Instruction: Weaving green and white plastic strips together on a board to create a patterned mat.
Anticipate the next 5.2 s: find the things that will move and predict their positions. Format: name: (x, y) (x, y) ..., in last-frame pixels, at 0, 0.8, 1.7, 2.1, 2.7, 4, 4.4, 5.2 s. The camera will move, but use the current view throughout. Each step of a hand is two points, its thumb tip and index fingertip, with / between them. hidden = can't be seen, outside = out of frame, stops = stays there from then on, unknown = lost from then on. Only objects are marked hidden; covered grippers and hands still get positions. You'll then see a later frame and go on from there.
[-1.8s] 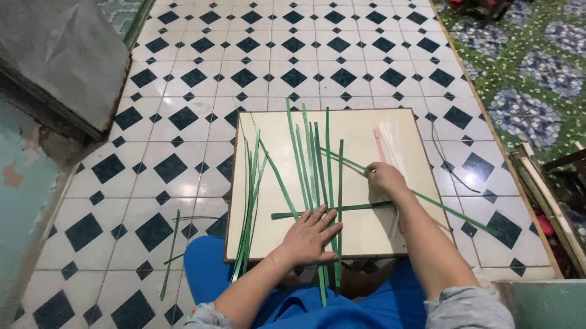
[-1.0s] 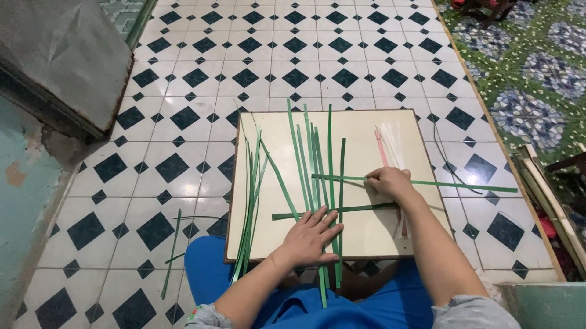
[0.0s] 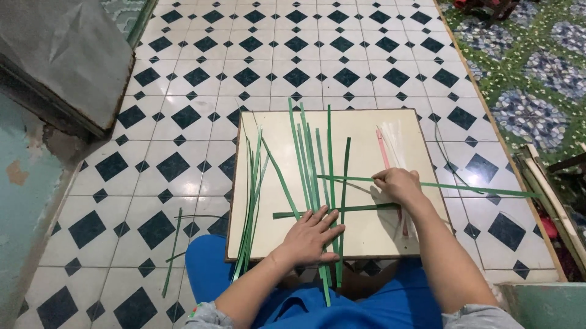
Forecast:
green plastic strip: (428, 185) (402, 190) (407, 195) (395, 190) (387, 192) (378, 191) stops
left hand: (340, 259)/(345, 226) (339, 259)/(344, 226) (339, 260)/(345, 228) (339, 259)/(345, 227) (339, 259)/(345, 227) (340, 260)/(346, 229) (340, 261)/(346, 230) (334, 256)/(334, 231)
right hand: (377, 180)/(373, 179) (364, 187)/(360, 186) (360, 175)/(356, 174) (355, 179)/(353, 178) (356, 184)/(353, 182) (353, 196)/(349, 191) (355, 196)/(351, 189) (276, 172)/(281, 154)

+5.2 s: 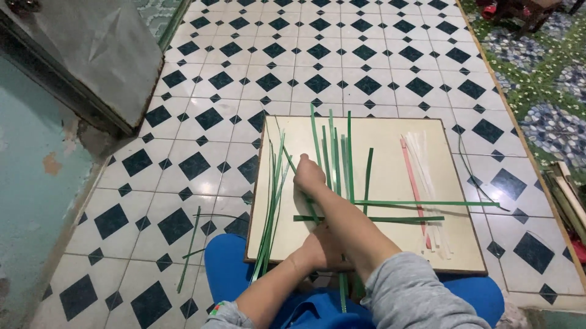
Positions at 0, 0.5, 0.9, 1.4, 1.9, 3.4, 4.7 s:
green plastic strip: (403, 203) (403, 203) (403, 203) (403, 203) (403, 203) (396, 204) (382, 213)
green plastic strip: (311, 210) (308, 210) (318, 209) (321, 211) (331, 214) stops
left hand: (353, 267)/(354, 242) (358, 271)/(362, 240) (359, 270)/(362, 236) (360, 273)/(360, 241) (361, 270)/(368, 240) stops
right hand: (298, 178)/(303, 161) (290, 175)/(296, 177) (308, 180)/(316, 179) (311, 184)/(318, 186) (331, 181)/(339, 183) (382, 208)/(375, 201) (372, 210)/(366, 212)

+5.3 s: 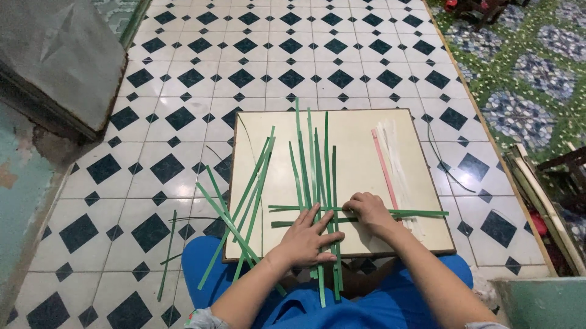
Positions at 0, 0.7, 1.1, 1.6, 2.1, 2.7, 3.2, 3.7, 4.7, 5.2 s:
green plastic strip: (235, 214) (235, 214) (235, 214) (249, 203) (386, 155) (429, 198) (427, 201) (435, 205) (391, 196) (390, 196)
right hand: (352, 206)/(346, 207) (396, 183)/(400, 176) (309, 191)/(302, 185) (254, 202)/(258, 203) (365, 157)/(362, 153) (411, 194)/(410, 193) (411, 200)/(409, 197) (410, 203)/(409, 197) (368, 179)/(367, 171) (367, 179)/(364, 173)

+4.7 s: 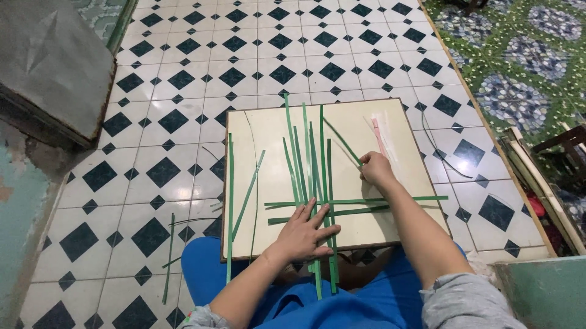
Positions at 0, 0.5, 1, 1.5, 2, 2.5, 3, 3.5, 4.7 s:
green plastic strip: (385, 186) (383, 187) (418, 176) (409, 170) (430, 155) (434, 169) (408, 179) (409, 180) (402, 179)
right hand: (362, 171)/(360, 163) (360, 170)/(357, 165) (384, 165)/(380, 163) (385, 168)/(380, 165) (377, 158)/(373, 158) (374, 159)/(372, 172) (370, 172)/(366, 171) (372, 174)/(369, 173) (314, 162)/(320, 163)

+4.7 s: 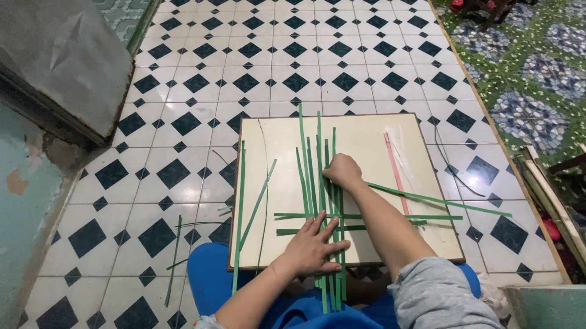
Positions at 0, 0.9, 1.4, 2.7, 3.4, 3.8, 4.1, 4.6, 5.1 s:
green plastic strip: (417, 196) (412, 213) (411, 210) (414, 228) (412, 230) (420, 203) (410, 187) (411, 197) (407, 199)
right hand: (326, 173)/(333, 175) (326, 171)/(333, 169) (335, 165)/(334, 160) (331, 163)/(326, 166) (327, 166)/(325, 169) (334, 164)/(332, 160) (338, 175)/(335, 164) (385, 193)/(379, 190) (385, 198)/(376, 192)

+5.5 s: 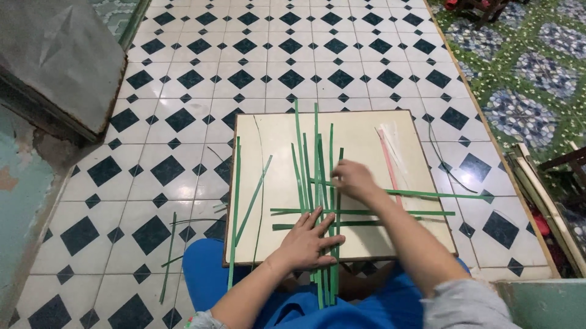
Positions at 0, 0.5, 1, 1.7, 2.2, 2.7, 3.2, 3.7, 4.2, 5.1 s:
green plastic strip: (399, 192) (400, 195) (361, 147) (383, 175) (391, 194) (416, 197) (421, 175) (387, 182) (388, 182) (366, 175)
right hand: (334, 181)/(333, 177) (312, 179)/(313, 178) (304, 184)/(302, 180) (307, 175)/(309, 169) (351, 182)/(346, 179) (360, 186)/(353, 185) (359, 177)/(353, 180) (348, 186)/(342, 180) (348, 188)/(342, 183) (291, 189)/(286, 184)

